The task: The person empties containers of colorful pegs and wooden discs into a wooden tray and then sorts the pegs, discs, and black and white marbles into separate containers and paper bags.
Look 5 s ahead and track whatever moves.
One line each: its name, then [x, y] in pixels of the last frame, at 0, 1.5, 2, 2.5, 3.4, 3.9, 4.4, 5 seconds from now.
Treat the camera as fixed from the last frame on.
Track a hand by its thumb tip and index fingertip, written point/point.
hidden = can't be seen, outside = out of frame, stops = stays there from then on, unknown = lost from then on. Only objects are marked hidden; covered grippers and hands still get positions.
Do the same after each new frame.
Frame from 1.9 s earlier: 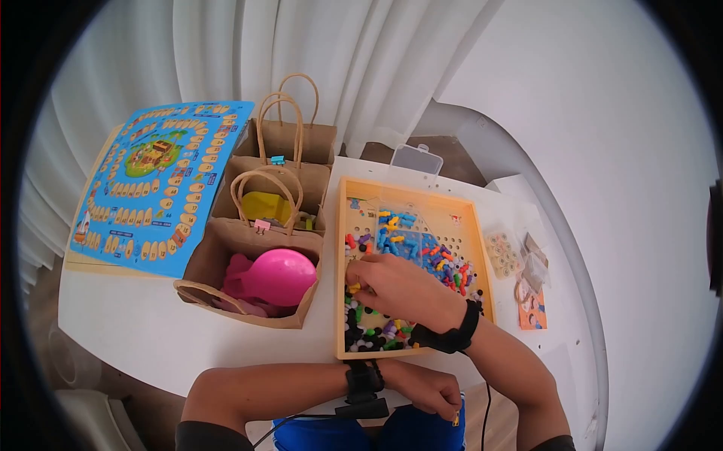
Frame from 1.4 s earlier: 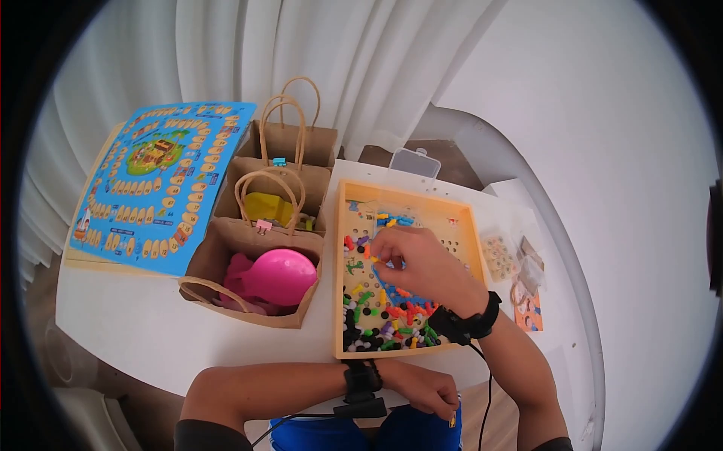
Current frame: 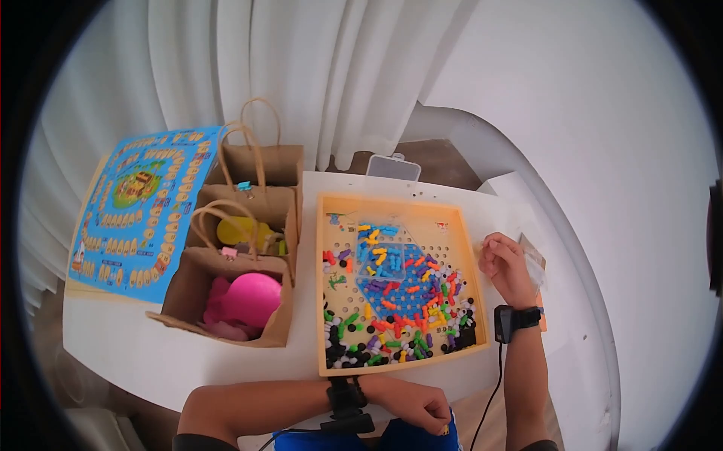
yellow peg: [368, 310] hidden hidden [403, 266] hidden hidden hidden hidden
left hand: [443, 432]/[418, 418] [388, 321]/[395, 313] [392, 343]/[400, 334] [411, 275]/[416, 266] [443, 304]/[443, 299] [435, 315]/[438, 306] [428, 284]/[432, 272] [440, 316]/[444, 309]

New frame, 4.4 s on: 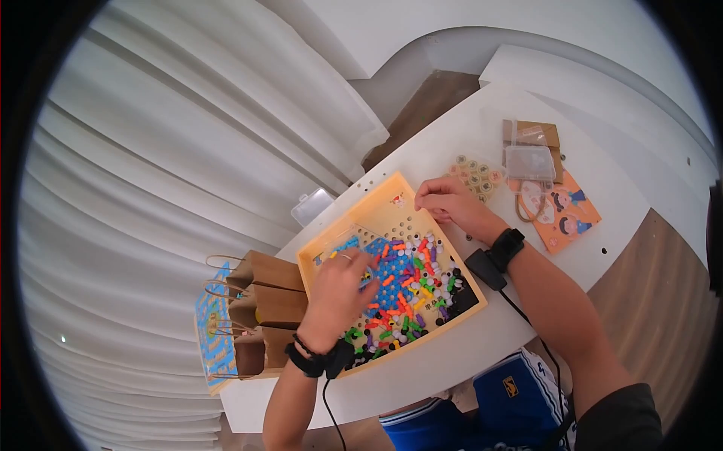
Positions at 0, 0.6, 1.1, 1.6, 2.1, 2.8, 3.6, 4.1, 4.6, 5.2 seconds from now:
left hand: [373, 279]/[365, 269] [412, 296]/[411, 288] [416, 306]/[414, 298] [421, 312]/[419, 302] [339, 274]/[334, 273] [302, 308]/[313, 322] stops
right hand: [420, 203]/[420, 211] [420, 204]/[420, 212] [419, 203]/[419, 211] [419, 204]/[419, 211] [420, 204]/[420, 212] [416, 210]/[417, 213] [410, 292]/[405, 288] [404, 304]/[399, 298] [385, 329]/[378, 322] [354, 316]/[348, 309]

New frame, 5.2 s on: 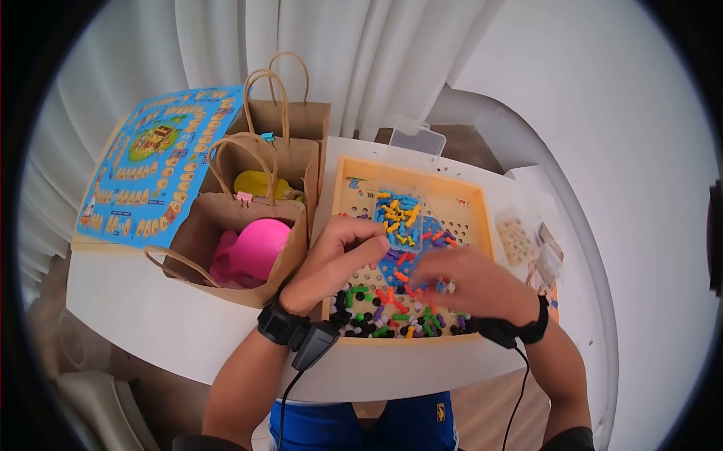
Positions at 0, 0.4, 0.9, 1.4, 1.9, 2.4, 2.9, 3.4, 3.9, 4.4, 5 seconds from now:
right hand: [427, 284]/[422, 272] [419, 327]/[413, 323] [417, 291]/[417, 283] [391, 308]/[388, 297] [422, 246]/[423, 233] [414, 279]/[410, 270] [419, 296]/[416, 289] [442, 252]/[439, 238] [439, 272]/[436, 263] [432, 248]/[428, 240] [446, 237]/[441, 231]

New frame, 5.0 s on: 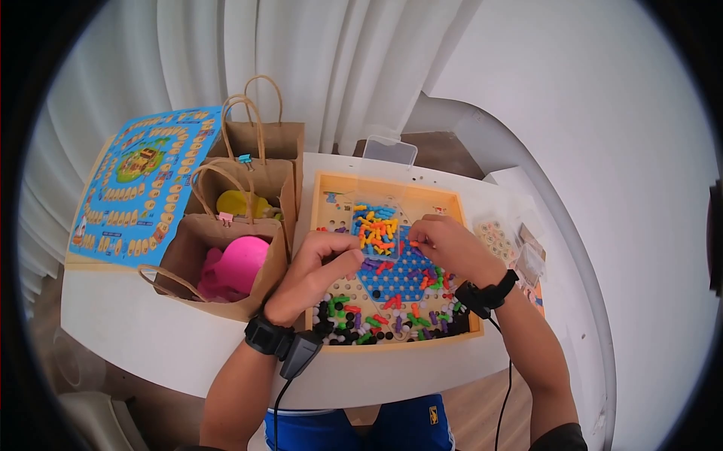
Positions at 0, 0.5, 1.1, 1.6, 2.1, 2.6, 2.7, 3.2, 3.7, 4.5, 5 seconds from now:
left hand: [363, 256]/[352, 272] [362, 256]/[350, 272] [362, 255]/[349, 273] [363, 256]/[347, 273] [363, 255]/[347, 274] [363, 257]/[348, 273] [362, 257]/[347, 273] [336, 237]/[338, 272] stops
right hand: [422, 244]/[417, 238] [431, 253]/[431, 247] [429, 266]/[425, 259] [430, 289]/[429, 283] [453, 277]/[447, 271] [423, 244]/[421, 236] [418, 236]/[417, 225] [400, 253]/[401, 247] [359, 244]/[355, 239] [359, 242]/[356, 234] [421, 308]/[424, 301]

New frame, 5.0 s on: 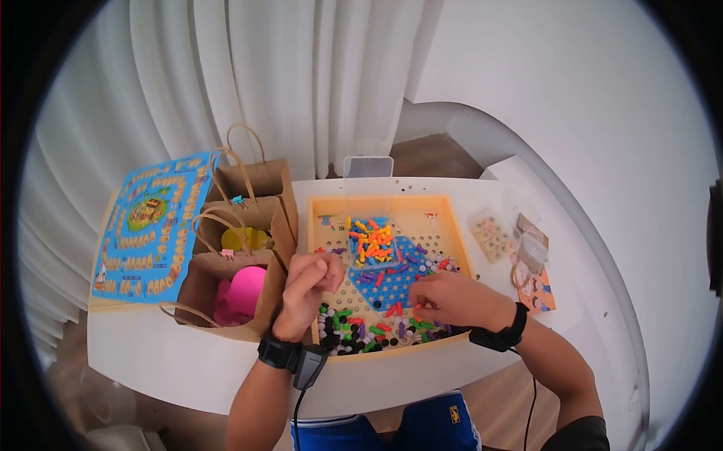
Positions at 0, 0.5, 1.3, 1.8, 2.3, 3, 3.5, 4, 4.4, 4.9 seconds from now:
left hand: [322, 259]/[328, 290] [323, 261]/[328, 290] [324, 262]/[327, 290] [325, 261]/[327, 291] [325, 261]/[327, 290] [325, 262]/[328, 290] [329, 262]/[330, 293] [334, 263]/[334, 294] [340, 262]/[335, 291] [355, 277]/[360, 276]
right hand: [420, 312]/[421, 305] [414, 299]/[410, 295] [407, 263]/[404, 249] [429, 274]/[424, 259] [424, 310]/[419, 299] [473, 218]/[468, 219] [470, 226]/[464, 227] [468, 230]/[464, 231] stops

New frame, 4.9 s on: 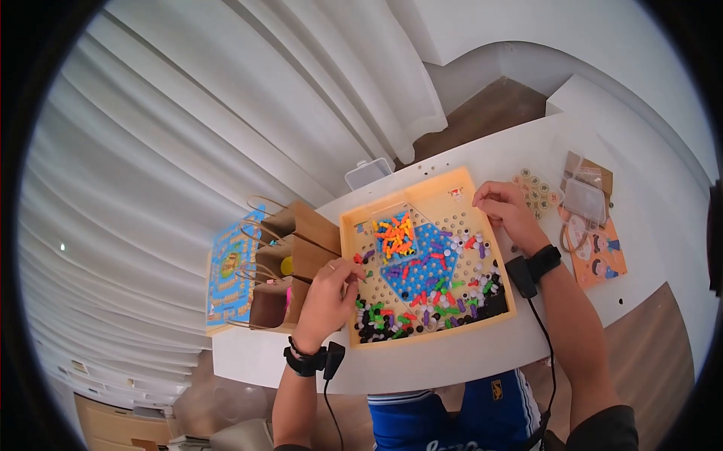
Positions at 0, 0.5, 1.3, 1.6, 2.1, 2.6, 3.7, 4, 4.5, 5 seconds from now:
green peg: [377, 307] [382, 308] [387, 258] [389, 239] hidden hidden hidden hidden hidden hidden
left hand: [356, 281]/[359, 279] [382, 319]/[386, 303] [389, 263]/[386, 253] [384, 242]/[384, 238] [355, 302]/[360, 297] [360, 301]/[362, 297] [372, 325]/[377, 317] [371, 326]/[375, 319] [379, 270]/[377, 263] [381, 314]/[386, 307]

